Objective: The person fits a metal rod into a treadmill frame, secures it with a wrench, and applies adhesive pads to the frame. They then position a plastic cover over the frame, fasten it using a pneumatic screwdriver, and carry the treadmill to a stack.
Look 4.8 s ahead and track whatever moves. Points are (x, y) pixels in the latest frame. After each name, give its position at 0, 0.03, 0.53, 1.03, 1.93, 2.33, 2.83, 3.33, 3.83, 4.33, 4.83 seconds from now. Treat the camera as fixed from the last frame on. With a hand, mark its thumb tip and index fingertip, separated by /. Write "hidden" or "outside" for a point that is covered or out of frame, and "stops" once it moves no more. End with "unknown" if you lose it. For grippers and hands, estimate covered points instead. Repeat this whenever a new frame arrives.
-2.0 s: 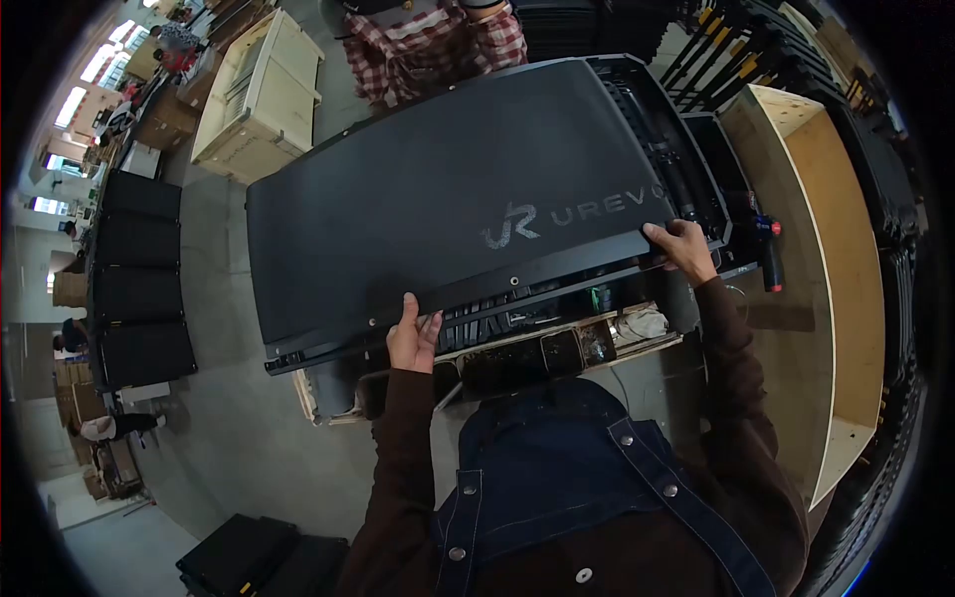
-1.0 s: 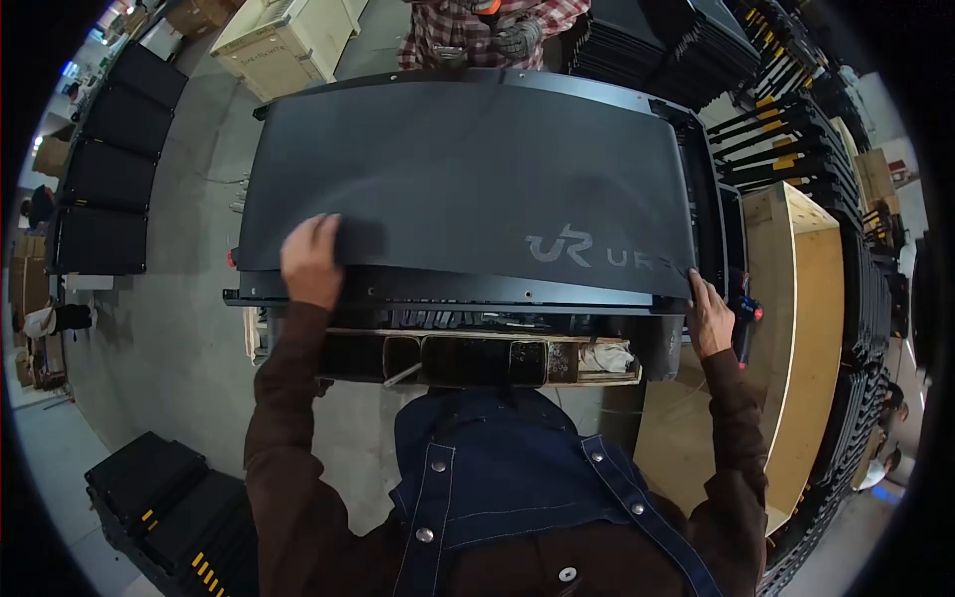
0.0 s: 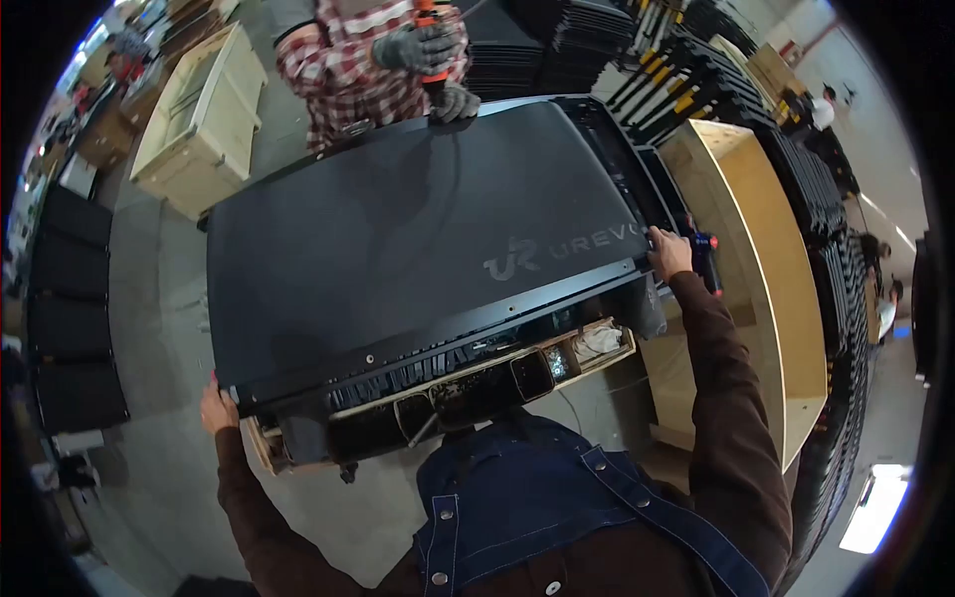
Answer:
orange pneumatic screwdriver: hidden hidden hidden hidden (690, 396) (668, 388) (608, 354) (621, 319) (569, 282) (535, 293) (528, 276)
left hand: (222, 391)/(214, 380) (224, 393)/(217, 383) (245, 439)/(249, 443) (477, 484)/(479, 491) (376, 430)/(368, 422) (392, 423)/(390, 420) (516, 417)/(527, 404) (548, 373)/(544, 368) (505, 306)/(524, 310) (495, 322)/(514, 333) (437, 321)/(442, 335)
right hand: (651, 253)/(650, 236) (650, 254)/(651, 239) (658, 318)/(655, 326) (620, 323)/(610, 325) (709, 379)/(693, 378) (684, 377)/(676, 357) (628, 340)/(623, 304) (629, 302)/(624, 284) (545, 298)/(545, 259) (514, 318)/(500, 290) (513, 325)/(490, 303)

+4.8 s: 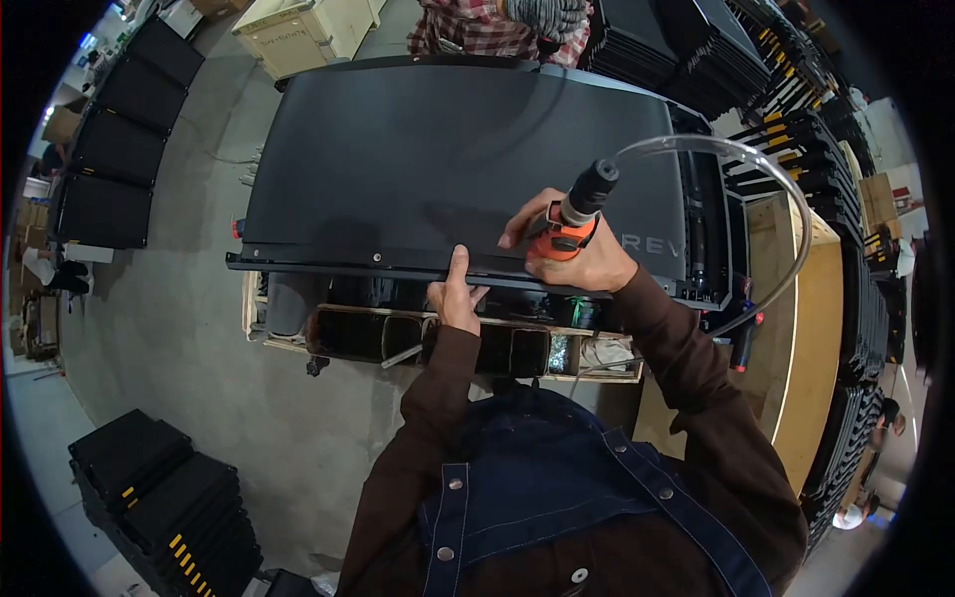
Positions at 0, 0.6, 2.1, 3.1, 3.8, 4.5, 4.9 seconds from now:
orange pneumatic screwdriver: (567, 231) (584, 245) (574, 272) (574, 272) (574, 272) (568, 247) (566, 253)
small silver wrench: (401, 355) (401, 355) hidden (369, 419) (458, 359) (530, 332) (526, 318)
left hand: (461, 250)/(461, 268) (461, 250)/(457, 260) (421, 346)/(414, 339) (343, 377)/(359, 378) (458, 353)/(456, 346) (532, 275)/(538, 284) (521, 267)/(528, 264)
right hand: (530, 273)/(517, 238) (542, 265)/(548, 231) (437, 333)/(443, 342) (392, 340)/(393, 335) (477, 350)/(468, 347) (533, 270)/(541, 218) (534, 272)/(541, 237)

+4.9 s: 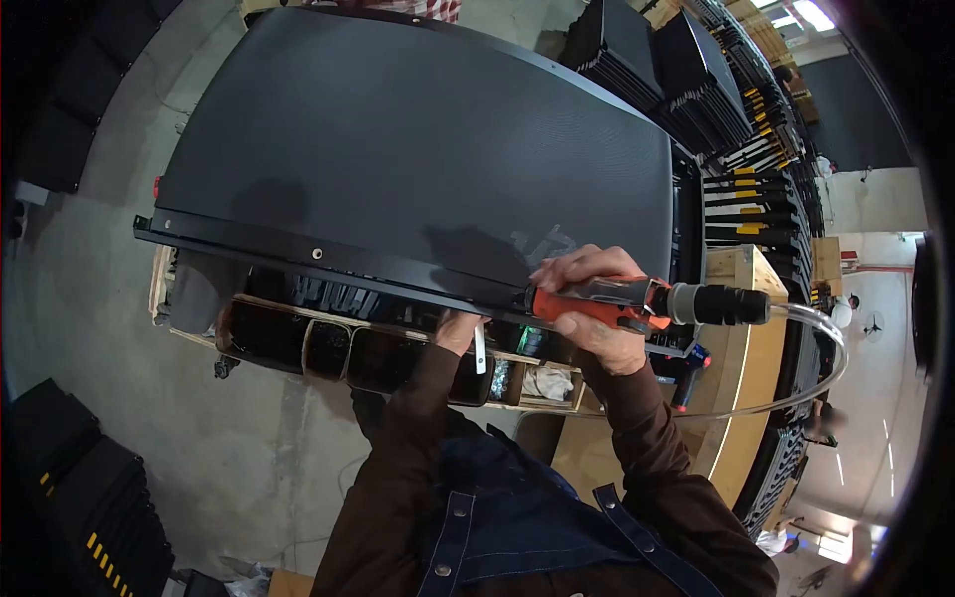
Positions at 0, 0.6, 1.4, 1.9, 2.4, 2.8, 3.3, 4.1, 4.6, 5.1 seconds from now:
orange pneumatic screwdriver: (600, 304) (591, 298) (579, 303) (577, 295) (642, 327) (580, 467) (567, 460) (566, 433) (648, 427) (744, 386)
small silver wrench: (480, 346) (492, 352) (478, 358) (291, 331) (288, 354) stops
left hand: (484, 288)/(490, 285) (491, 290)/(494, 277) (497, 313)/(502, 310) (283, 332)/(285, 327) (320, 347)/(320, 335) (416, 378)/(411, 351) (392, 360)/(398, 354) (412, 375)/(423, 375) (544, 405)/(549, 399) (653, 342)/(659, 351)
right hand: (557, 324)/(573, 279) (547, 318)/(569, 279) (542, 326)/(561, 258) (544, 284)/(564, 244) (677, 314)/(671, 299) (590, 450)/(601, 436) (573, 445)/(584, 431) (579, 420)/(590, 399) (673, 415)/(672, 400) (747, 379)/(755, 362)

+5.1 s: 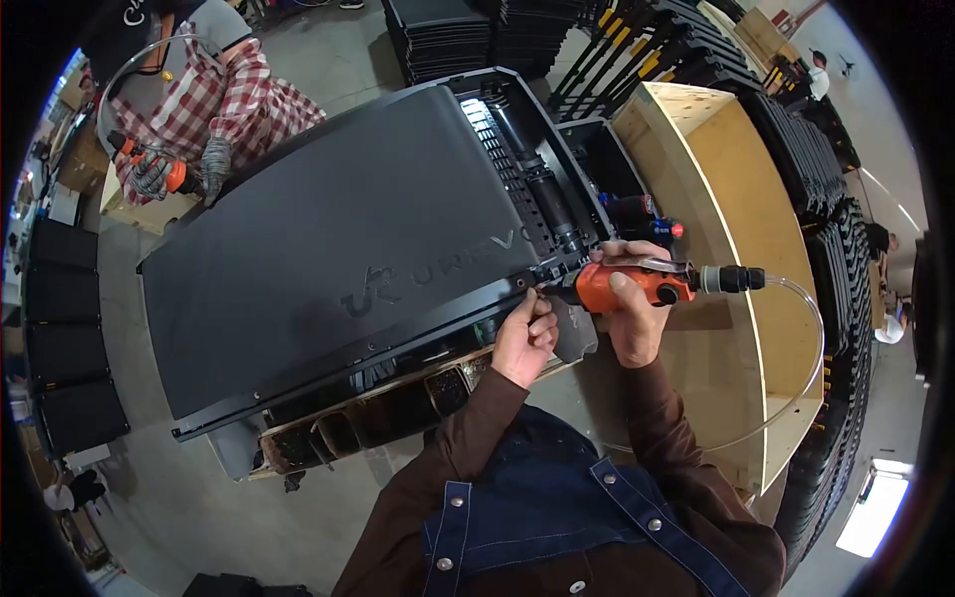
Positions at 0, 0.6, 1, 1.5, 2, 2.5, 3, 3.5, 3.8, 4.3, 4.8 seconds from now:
orange pneumatic screwdriver: (627, 285) (558, 254) (557, 256) (592, 265) (538, 324) (278, 398) (187, 419) (193, 413) (192, 414) (181, 419) (215, 421)
left hand: (526, 291)/(538, 294) (524, 335)/(539, 328) (497, 351)/(511, 346) (473, 365)/(488, 349) (445, 383)/(452, 374) (280, 402)/(292, 392) (250, 391)/(259, 406) (281, 428)/(286, 425) (268, 446)/(275, 444) (243, 466)/(251, 461) (235, 468)/(237, 455)
right hand: (615, 280)/(626, 247) (521, 279)/(520, 256) (521, 280)/(516, 239) (593, 249)/(591, 217) (543, 300)/(539, 285) (268, 394)/(265, 363) (184, 424)/(174, 400) (196, 421)/(185, 405) (193, 426)/(184, 405) (180, 433)/(172, 412) (202, 409)/(200, 391)

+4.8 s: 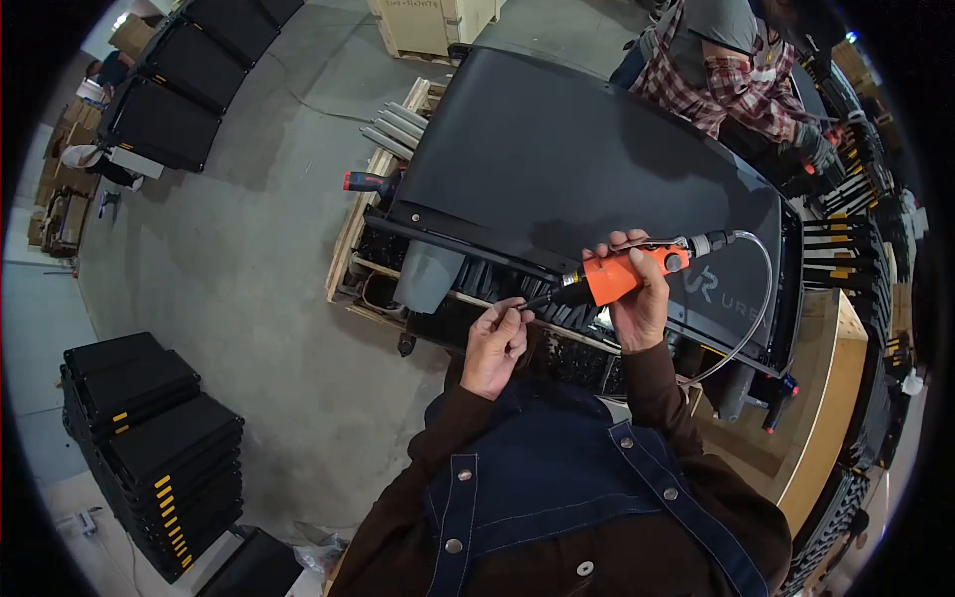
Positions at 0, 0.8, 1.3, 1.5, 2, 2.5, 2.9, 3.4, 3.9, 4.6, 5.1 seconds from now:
orange pneumatic screwdriver: (627, 272) (400, 175) (376, 169) (385, 170) (375, 184) (380, 164) (383, 163) (358, 173) (371, 157) (380, 159) (352, 188)
left hand: (509, 312)/(520, 301) (414, 218)/(422, 224) (435, 263)/(448, 278) (418, 258)/(434, 272) (428, 255)/(446, 271) (432, 253)/(448, 269) (436, 249)/(457, 263) (462, 248)/(482, 269) (487, 299)/(497, 308) (543, 348)/(541, 339) (397, 133)/(374, 150)
right hand: (636, 253)/(632, 235) (377, 184)/(385, 159) (356, 190)/(363, 161) (365, 183)/(376, 157) (359, 197)/(358, 172) (365, 188)/(368, 163) (364, 182)/(378, 158) (345, 204)/(343, 180) (357, 187)/(352, 161) (361, 192)/(353, 171) (348, 183)/(352, 182)

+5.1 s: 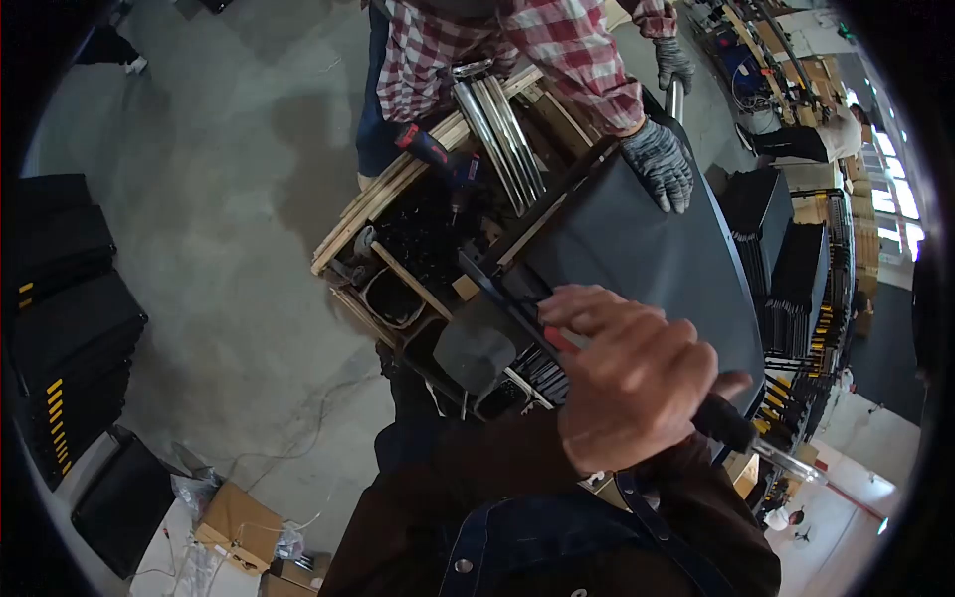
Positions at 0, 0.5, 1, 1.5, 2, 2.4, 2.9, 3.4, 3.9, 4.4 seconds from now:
orange pneumatic screwdriver: (597, 355) (574, 298) (576, 270) (554, 264) (564, 273) (579, 326) (549, 333) (552, 321) (557, 313) (590, 297)
left hand: (720, 379)/(684, 368) (701, 327)/(672, 329) (715, 291)/(689, 297) (691, 256)/(665, 266) (701, 234)/(681, 248) (719, 337)/(680, 357) (683, 355)/(639, 372) (705, 325)/(663, 347) (699, 322)/(673, 322) (664, 369)/(633, 315)
right hand: (605, 353)/(589, 329) (591, 318)/(588, 303) (542, 313)/(536, 312) (594, 246)/(569, 266) (557, 283)/(571, 256) (564, 337)/(589, 306) (551, 343)/(562, 321) (543, 351)/(557, 328) (543, 344)/(572, 308) (583, 291)/(570, 257)

